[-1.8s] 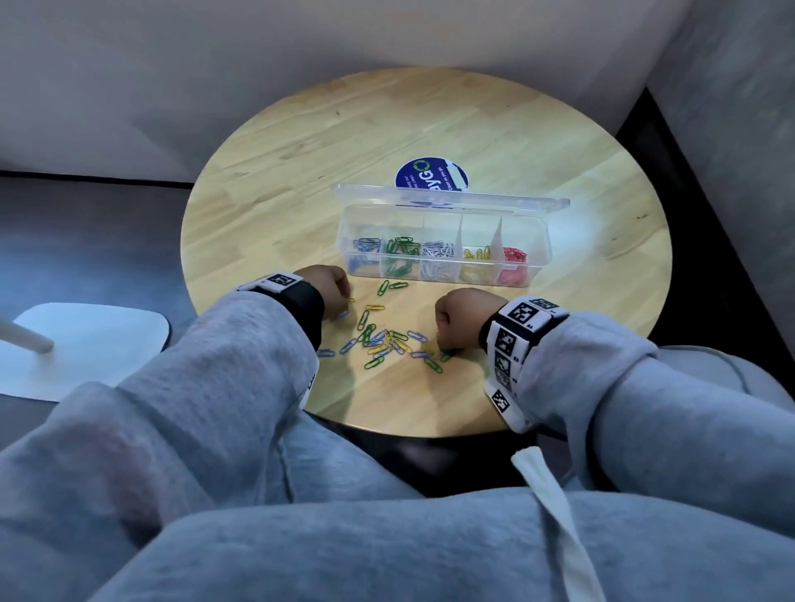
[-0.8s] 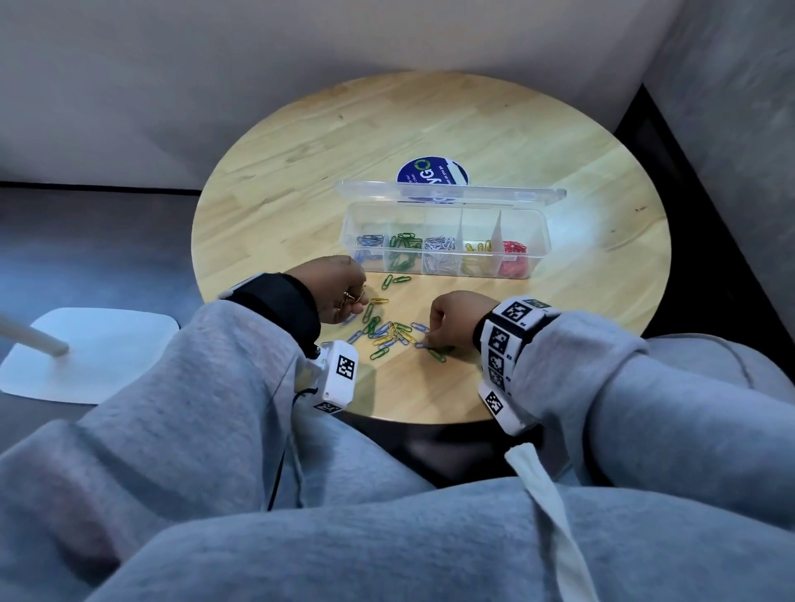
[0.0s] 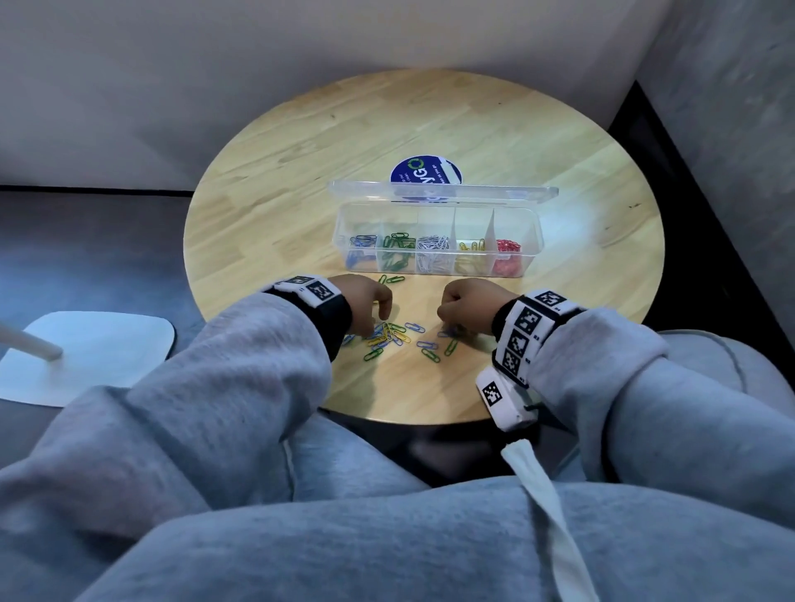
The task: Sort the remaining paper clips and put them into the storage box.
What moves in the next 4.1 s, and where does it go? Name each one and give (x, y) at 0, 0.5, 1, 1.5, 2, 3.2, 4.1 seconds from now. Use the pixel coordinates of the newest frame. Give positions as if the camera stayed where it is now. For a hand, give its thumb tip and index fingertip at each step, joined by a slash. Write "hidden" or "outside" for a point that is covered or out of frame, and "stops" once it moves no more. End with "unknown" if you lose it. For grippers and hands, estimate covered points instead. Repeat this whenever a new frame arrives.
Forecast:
bunch of yellow paper clips: (350, 306) (351, 300) (352, 295) hidden hidden (354, 264) (448, 222)
bunch of yellow paper clips: hidden hidden hidden hidden (438, 315) (424, 300) (512, 229)
left hand: (370, 330)/(383, 317) (389, 331)/(389, 327) (362, 282)/(362, 279) (372, 338)/(370, 327) (371, 340)/(371, 337) (371, 245)/(374, 243) (473, 189)/(474, 204)
right hand: (446, 316)/(449, 320) (454, 309)/(435, 313) (410, 334)/(408, 327) (415, 325)/(418, 327) (427, 299)/(421, 302) (422, 306)/(429, 301) (516, 228)/(510, 214)

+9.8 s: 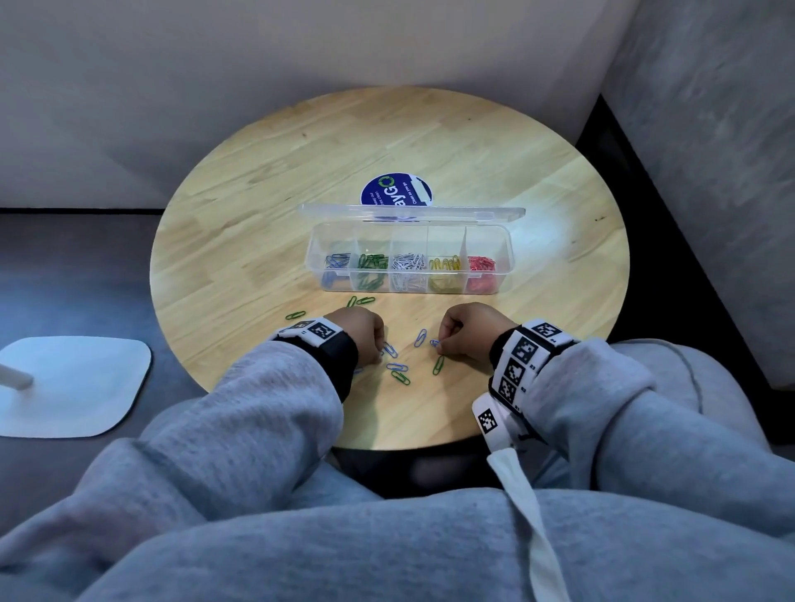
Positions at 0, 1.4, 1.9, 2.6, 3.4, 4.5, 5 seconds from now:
bunch of blue paper clips: hidden hidden hidden (328, 301) hidden hidden (266, 320)
bunch of blue paper clips: hidden hidden hidden (449, 321) hidden (398, 340) (391, 338)
left hand: (374, 352)/(377, 350) (391, 348)/(393, 335) (395, 354)/(385, 346) (339, 294)/(345, 298) (297, 304)/(284, 307) (316, 352)/(303, 354) (274, 317)/(272, 311)
right hand: (441, 351)/(445, 343) (440, 342)/(439, 338) (448, 347)/(448, 345) (453, 326)/(441, 324) (356, 347)/(342, 353) (384, 335)/(386, 332) (357, 354)/(351, 357)

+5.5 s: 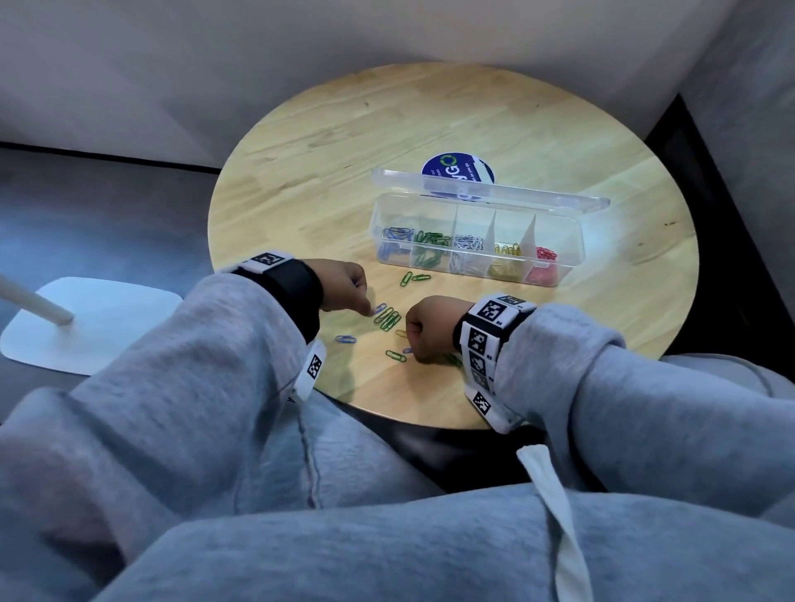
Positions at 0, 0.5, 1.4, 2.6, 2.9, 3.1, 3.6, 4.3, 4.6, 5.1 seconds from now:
bunch of blue paper clips: hidden hidden hidden (371, 232) (373, 228) (378, 222) (399, 236) stops
bunch of blue paper clips: (442, 314) (435, 311) hidden (417, 219) (404, 234) (404, 231) hidden hidden hidden hidden
yellow paper clip: (402, 334) (402, 334) (402, 334) (402, 334) (402, 334) (402, 334) (445, 293) (503, 238) hidden hidden
left hand: (373, 313)/(356, 301) (359, 333)/(347, 329) (342, 323)/(339, 323) (384, 221)/(388, 221) (387, 221)/(392, 219) (395, 213)/(400, 212) (394, 220)/(405, 201) (350, 293)/(339, 283) (351, 298)/(359, 292) (363, 308)/(370, 305)
right hand: (420, 345)/(418, 348) (422, 305)/(413, 305) (382, 306)/(379, 304) (426, 225)/(410, 217) (414, 231)/(405, 216) (425, 252)/(412, 248) (417, 338)/(412, 344) (498, 246)/(492, 240) (515, 237)/(509, 225) (509, 329)/(490, 327)

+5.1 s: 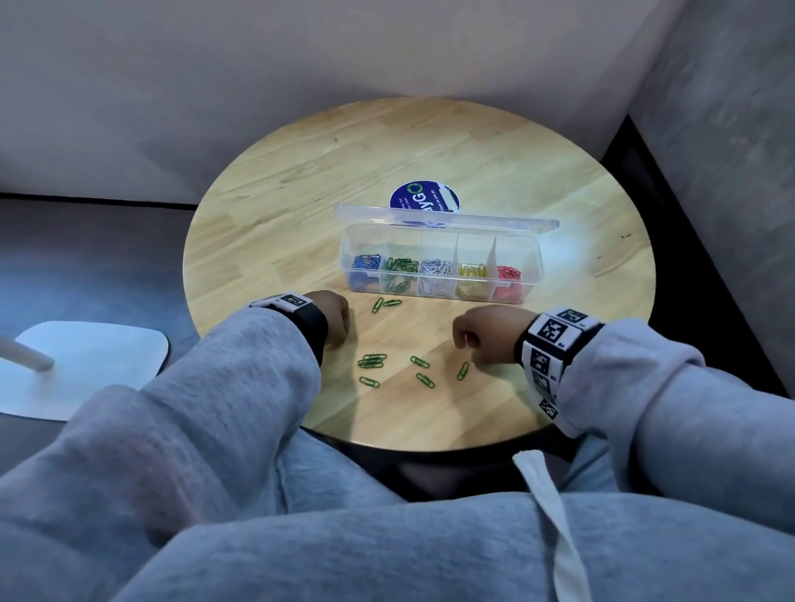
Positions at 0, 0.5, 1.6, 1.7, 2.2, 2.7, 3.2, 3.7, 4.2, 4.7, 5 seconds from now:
green paper clip: (420, 362) (420, 362) (415, 367) (416, 367) (420, 366) (419, 349) (419, 349) (419, 349) (419, 349) (423, 362) (433, 353)
left hand: (336, 337)/(342, 334) (350, 352)/(349, 346) (376, 385)/(377, 360) (375, 381)/(373, 364) (374, 368)/(369, 360) (366, 301)/(373, 299) (364, 296)/(349, 300) (355, 305)/(352, 313) (371, 312)/(363, 310) (383, 307)/(372, 310) (389, 325)/(379, 325)
right hand: (477, 349)/(459, 347) (463, 374)/(452, 373) (420, 371)/(414, 357) (421, 369)/(418, 361) (427, 370)/(427, 364) (457, 324)/(444, 328) (430, 335)/(422, 316) (409, 328)/(396, 320) (419, 353)/(420, 335) (435, 355)/(432, 362) (440, 350)/(438, 349)

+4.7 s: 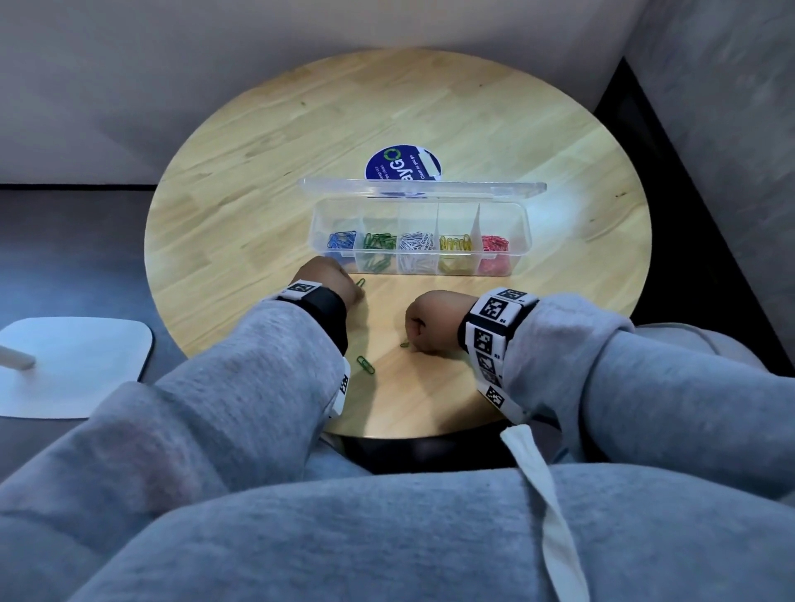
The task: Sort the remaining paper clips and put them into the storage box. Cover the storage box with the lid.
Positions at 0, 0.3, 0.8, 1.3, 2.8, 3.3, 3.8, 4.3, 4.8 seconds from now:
bunch of green paper clips: hidden hidden (333, 272) (359, 307) (361, 238) (379, 242) (379, 242) hidden hidden
bunch of green paper clips: hidden hidden (472, 297) hidden (492, 299) (434, 251) (379, 240) hidden hidden
green paper clip: (406, 345) (416, 336) (435, 341) (435, 341) hidden hidden hidden hidden hidden
left hand: (362, 289)/(351, 292) (368, 307)/(358, 308) (336, 269)/(336, 259) (385, 283)/(380, 310) (377, 206)/(371, 214) (363, 193)/(366, 198) (313, 171)/(319, 169) (366, 249)/(368, 218) (352, 268)/(367, 236)
right hand: (419, 337)/(416, 345) (424, 331)/(421, 331) (459, 288)/(450, 291) (440, 345)/(428, 341) (467, 294)/(453, 293) (421, 249)/(411, 245) (408, 236)/(391, 221) (495, 267)/(477, 222) (496, 259)/(472, 230)

